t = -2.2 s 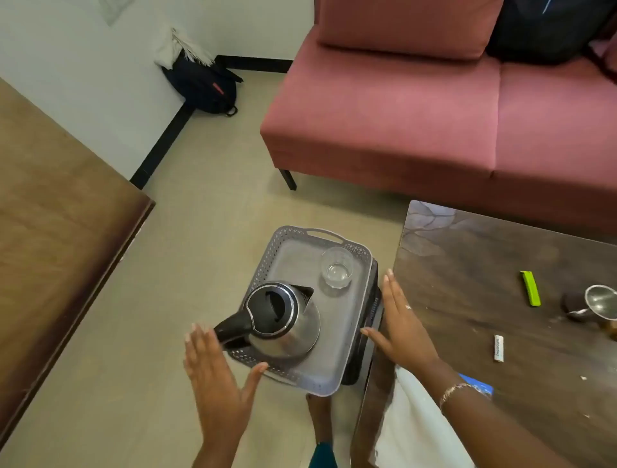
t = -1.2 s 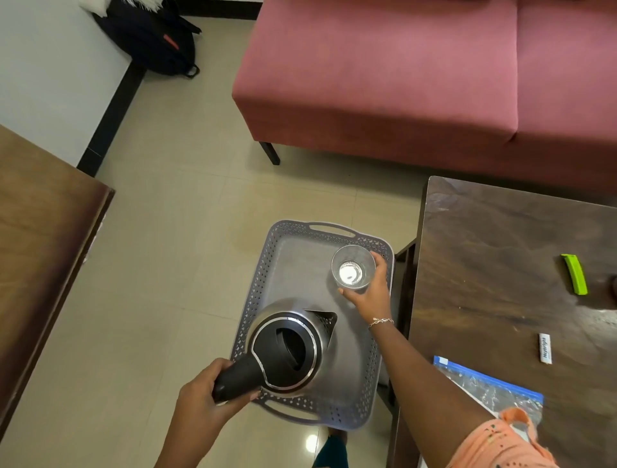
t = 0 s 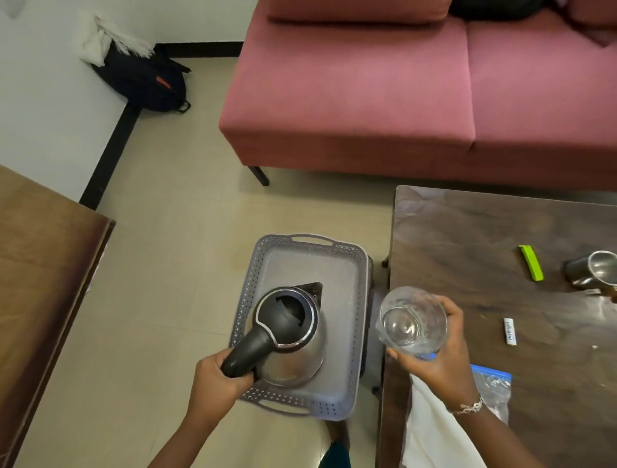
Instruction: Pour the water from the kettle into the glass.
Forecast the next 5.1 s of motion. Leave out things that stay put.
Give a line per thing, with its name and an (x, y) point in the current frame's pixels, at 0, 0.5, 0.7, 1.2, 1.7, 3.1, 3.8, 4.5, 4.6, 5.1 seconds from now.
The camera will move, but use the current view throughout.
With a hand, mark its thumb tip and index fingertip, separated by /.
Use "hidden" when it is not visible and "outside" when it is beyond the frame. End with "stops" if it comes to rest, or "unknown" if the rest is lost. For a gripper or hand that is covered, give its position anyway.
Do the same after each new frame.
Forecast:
steel kettle with black handle: (287, 336) (318, 391) outside hidden hidden outside outside outside outside outside
clear drinking glass: (412, 321) (516, 382) (536, 395) (608, 451) outside outside outside outside stops
left hand: (253, 382)/(248, 371) outside/(275, 419) unknown
right hand: (389, 354)/(425, 295) (476, 427)/(516, 332) (499, 442)/(537, 341) outside/(598, 380) outside outside outside/(607, 386) outside/(606, 394) outside/(608, 395) outside/(602, 396)

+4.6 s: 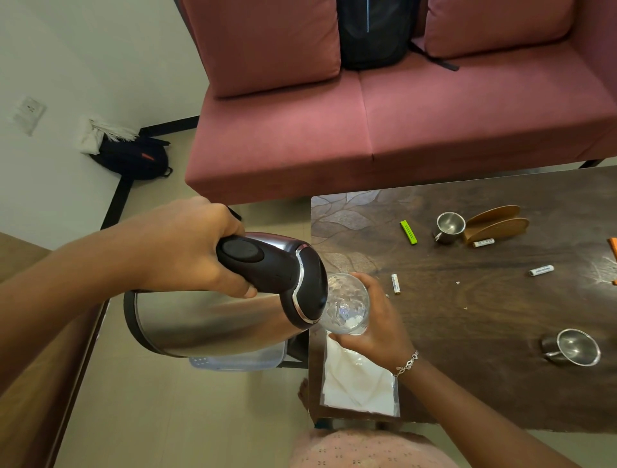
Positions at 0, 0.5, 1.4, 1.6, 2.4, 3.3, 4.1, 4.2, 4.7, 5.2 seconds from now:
steel kettle with black handle: (231, 297) (230, 300) (227, 301) (227, 300) (227, 303) (229, 298) (237, 311) (232, 314) (227, 316) (229, 308)
clear drinking glass: (346, 304) (346, 305) (345, 308) (345, 308) (345, 309) (344, 303) (337, 298) (333, 299) (309, 291) (275, 282)
left hand: (254, 294)/(234, 276) (253, 299)/(233, 279) (256, 298)/(237, 279) (259, 298)/(236, 280) (261, 300)/(242, 281) (264, 296)/(238, 276) (185, 314)/(189, 305) (176, 319)/(189, 306) (159, 340)/(164, 323) (181, 349)/(178, 331)
right hand: (327, 334)/(347, 274) (326, 337)/(346, 276) (326, 338)/(348, 278) (326, 338)/(348, 278) (326, 338)/(348, 278) (325, 333)/(346, 273) (323, 330)/(339, 270) (321, 331)/(336, 271) (295, 319)/(315, 265) (260, 309)/(283, 262)

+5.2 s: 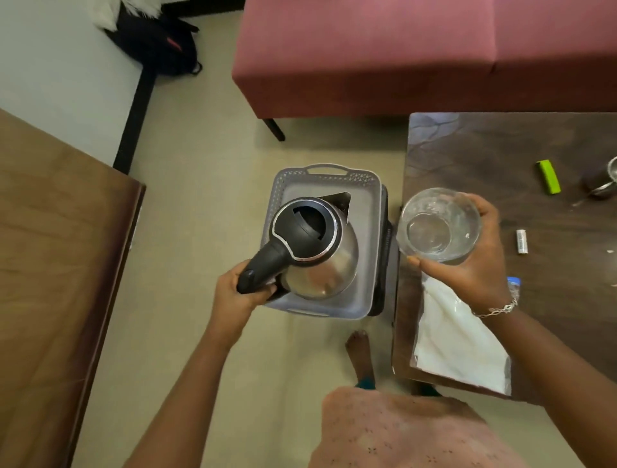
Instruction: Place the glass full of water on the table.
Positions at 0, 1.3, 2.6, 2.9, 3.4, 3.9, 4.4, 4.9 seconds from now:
steel kettle with black handle: (312, 245) (290, 247) stops
clear drinking glass: (439, 226) (402, 234) outside outside outside outside outside outside
left hand: (279, 294)/(273, 270) (292, 272)/(254, 257) outside outside outside outside outside outside
right hand: (411, 261)/(455, 196) (370, 263)/(406, 203) outside outside outside outside outside outside

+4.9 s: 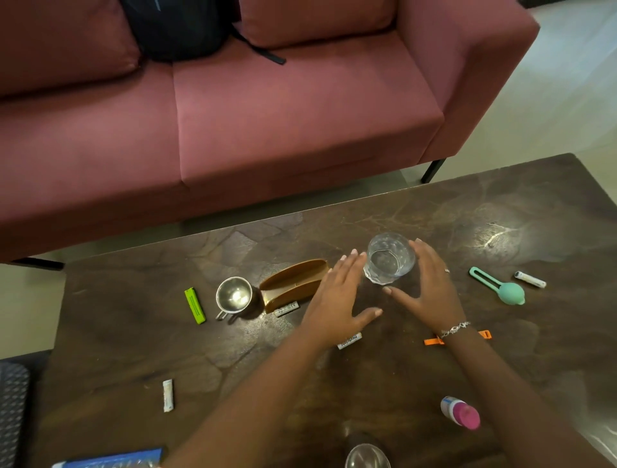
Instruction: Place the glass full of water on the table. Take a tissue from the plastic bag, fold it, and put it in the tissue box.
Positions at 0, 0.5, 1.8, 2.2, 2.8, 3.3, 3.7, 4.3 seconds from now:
plastic bag with blue zipper: (111, 460) (111, 460) (111, 460) outside outside outside outside outside
left hand: (378, 308)/(362, 250) (282, 383)/(260, 318) outside outside/(58, 452) outside outside outside unknown
right hand: (381, 289)/(408, 246) (357, 349)/(377, 295) outside outside outside outside outside unknown

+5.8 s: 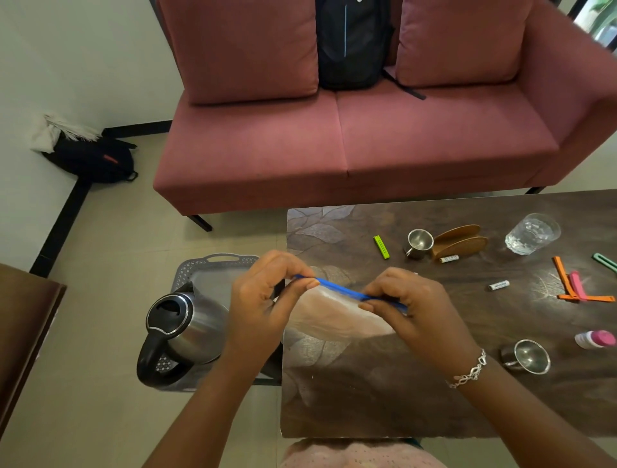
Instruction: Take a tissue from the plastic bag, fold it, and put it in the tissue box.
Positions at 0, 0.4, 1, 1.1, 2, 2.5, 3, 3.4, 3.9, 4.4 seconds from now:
plastic bag with blue zipper: (342, 311) (348, 310) (336, 302) (335, 303) (348, 327) (342, 314) (349, 311) (362, 306) (363, 310) (362, 302)
left hand: (312, 274)/(315, 274) (341, 288)/(325, 289) (341, 301)/(349, 299) (341, 301)/(349, 298) (337, 305)/(347, 308) (312, 310)/(308, 319) (321, 307)/(315, 311) (348, 283)/(344, 286) (332, 311)/(345, 282) (334, 313)/(349, 280)
right hand: (360, 302)/(359, 300) (355, 295)/(359, 297) (348, 305)/(339, 301) (347, 303)/(340, 297) (345, 305)/(336, 304) (377, 293)/(373, 292) (376, 291)/(367, 286) (387, 295)/(374, 298) (382, 311)/(377, 305) (348, 303)/(338, 287)

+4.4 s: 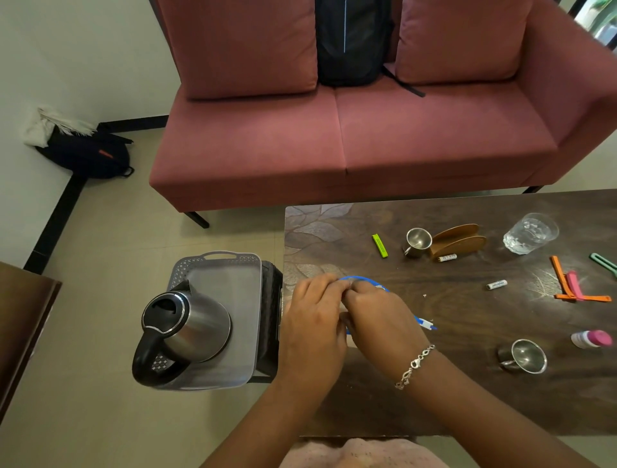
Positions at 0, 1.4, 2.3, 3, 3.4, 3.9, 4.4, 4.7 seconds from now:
plastic bag with blue zipper: (362, 304) (349, 329) (362, 322) (341, 375) (334, 353) stops
white paper tissue: hidden (421, 285) (424, 284) (397, 379) (380, 330) (392, 304) (455, 268) (437, 258)
left hand: (333, 314)/(348, 280) (340, 322)/(337, 279) (320, 299)/(335, 293) (310, 345)/(321, 340) (308, 311)/(316, 308) (344, 311)/(333, 294) (399, 275)/(398, 261) (418, 240)/(418, 230)
right hand: (347, 304)/(337, 288) (482, 231)/(474, 220) (426, 292)/(416, 273) (371, 345)/(379, 345) (380, 314)/(375, 308) (396, 289)/(386, 271) (482, 233)/(468, 206) (532, 273)/(476, 255)

